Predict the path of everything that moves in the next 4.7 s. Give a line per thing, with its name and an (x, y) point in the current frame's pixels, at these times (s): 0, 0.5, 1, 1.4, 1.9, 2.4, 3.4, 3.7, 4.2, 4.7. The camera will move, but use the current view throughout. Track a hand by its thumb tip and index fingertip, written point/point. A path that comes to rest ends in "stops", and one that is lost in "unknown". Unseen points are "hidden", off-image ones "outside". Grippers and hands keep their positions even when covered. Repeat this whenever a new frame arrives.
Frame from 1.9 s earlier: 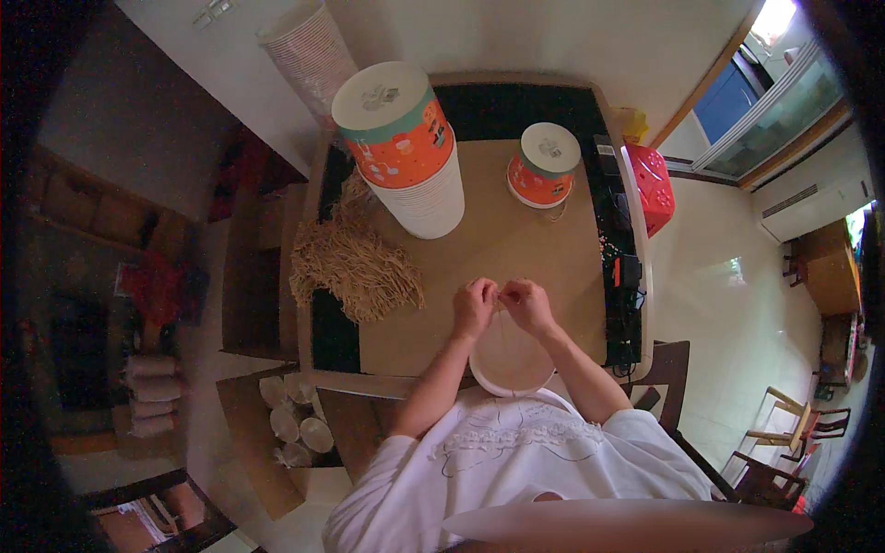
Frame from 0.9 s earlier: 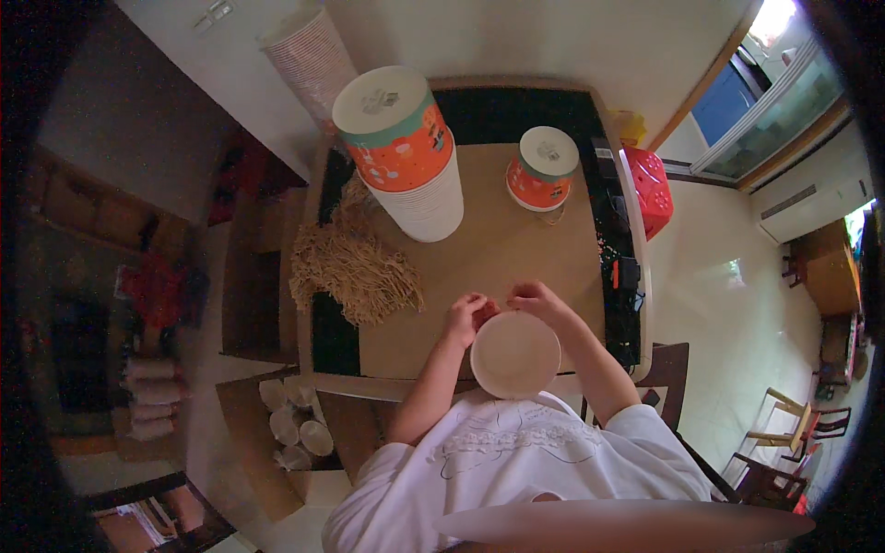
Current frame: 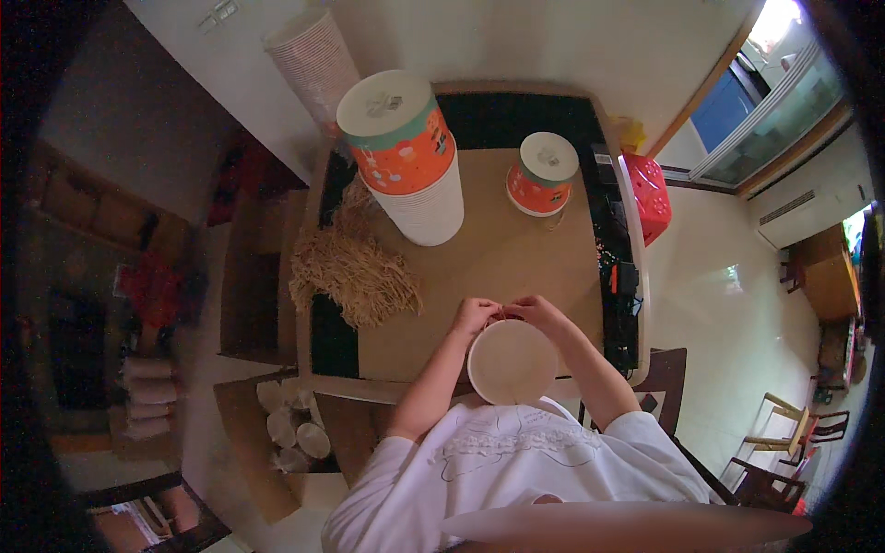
left hand: (499, 308)/(503, 309) (496, 300)/(500, 298) (494, 302)/(496, 301) (487, 298)/(486, 298) (494, 302)/(490, 304) (493, 295)/(496, 293) (492, 308)/(495, 310) stops

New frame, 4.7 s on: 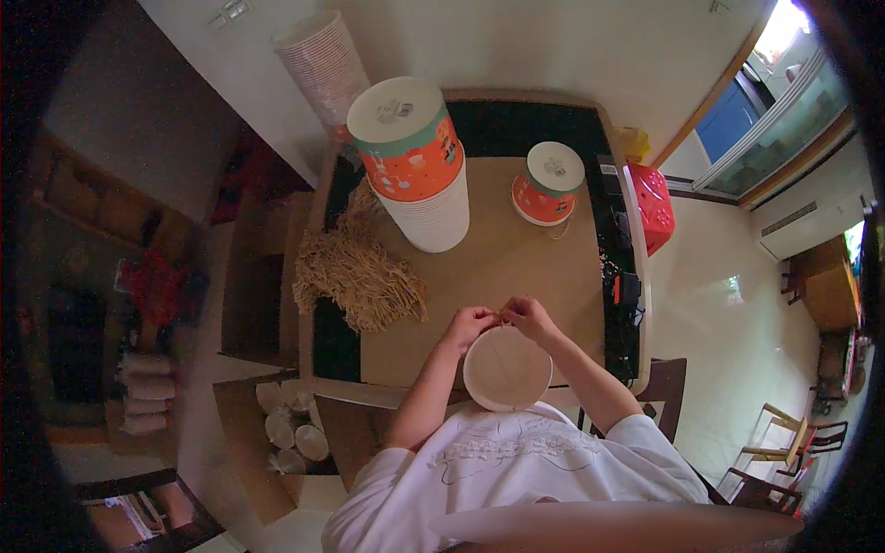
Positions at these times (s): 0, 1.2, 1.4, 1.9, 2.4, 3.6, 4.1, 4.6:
orange and teal paper bucket: (507, 368) (525, 361) (517, 343) (516, 334) (514, 342) (520, 324) (541, 287) (565, 215)
piece of tan twine: (501, 326) (489, 313) (464, 314) (473, 312) (484, 299) (548, 303) (542, 294) (574, 247)
left hand: (496, 316)/(499, 318) (481, 304)/(484, 303) (461, 305)/(462, 303) (473, 307)/(473, 304) (472, 291)/(473, 285) (505, 327)/(514, 317) (464, 309)/(464, 297) (508, 290)/(509, 284)
right hand: (503, 312)/(504, 315) (536, 315)/(534, 320) (554, 315)/(553, 318) (553, 309)/(555, 300) (539, 290)/(537, 285) (557, 304)/(543, 272) (595, 287)/(592, 261) (629, 239)/(629, 227)

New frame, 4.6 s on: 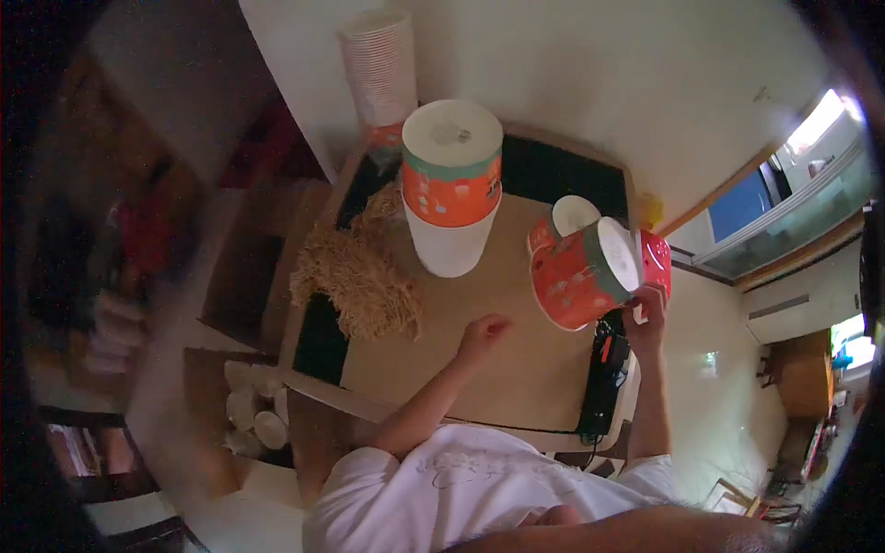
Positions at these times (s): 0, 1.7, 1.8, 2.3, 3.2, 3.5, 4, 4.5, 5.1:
orange and teal paper bucket: (584, 274) (567, 226) stops
orange and teal paper bucket: (452, 163) (452, 163) (452, 163) (452, 163) (452, 163) (452, 163) (446, 160) (443, 157) (494, 311)
left hand: (505, 329)/(507, 324) (522, 269)/(523, 254) (522, 271)/(525, 255) (521, 274)/(526, 258) (477, 302)/(474, 291) (376, 212)/(373, 208) (391, 188)/(391, 199) (394, 186)/(389, 172) (366, 249)/(373, 244)
right hand: (634, 306)/(637, 295) (597, 260)/(589, 239) (599, 260)/(591, 239) (590, 262)/(584, 239) (591, 256)/(583, 241) (524, 210)/(523, 202) (497, 191)/(495, 196) (499, 188)/(495, 197) (586, 302)/(575, 285)

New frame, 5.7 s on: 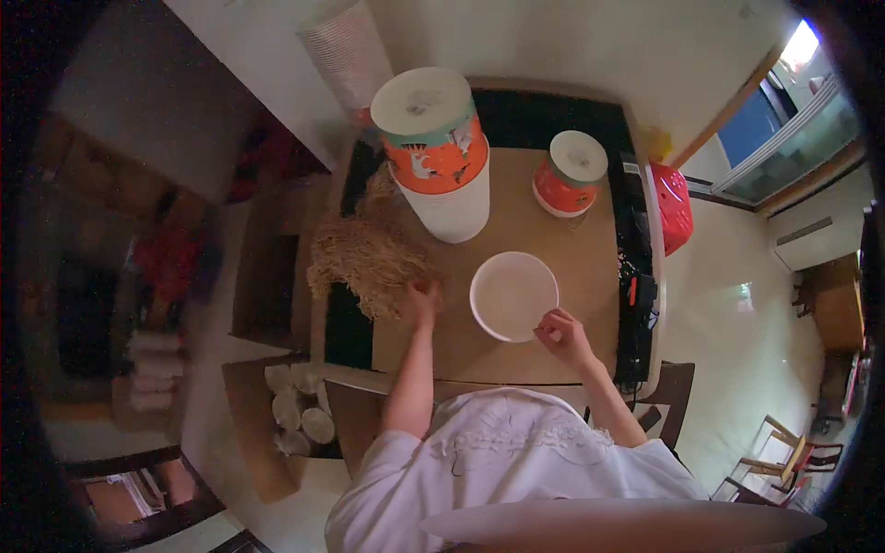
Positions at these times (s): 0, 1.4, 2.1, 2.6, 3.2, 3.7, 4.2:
orange and teal paper bucket: (514, 296) (515, 297) (513, 298) (517, 330) (517, 330) (512, 336) (516, 340)
piece of tan twine: hidden hidden hidden (513, 345) (510, 335) (487, 317) (484, 317)
piece of tan twine: hidden hidden (537, 348) (513, 345) (510, 335) (487, 317) (484, 317)
left hand: (429, 283)/(423, 286) (440, 408)/(437, 407) (489, 267)/(491, 256) (498, 340)/(500, 324) (504, 332)/(501, 337) (471, 301)/(481, 293) (474, 312)/(485, 305)
right hand: (540, 330)/(542, 327) (548, 289)/(537, 298) (543, 325)/(531, 328) (530, 346)/(519, 356) (514, 340)/(518, 340) (494, 310)/(490, 311) (493, 315)/(488, 312)

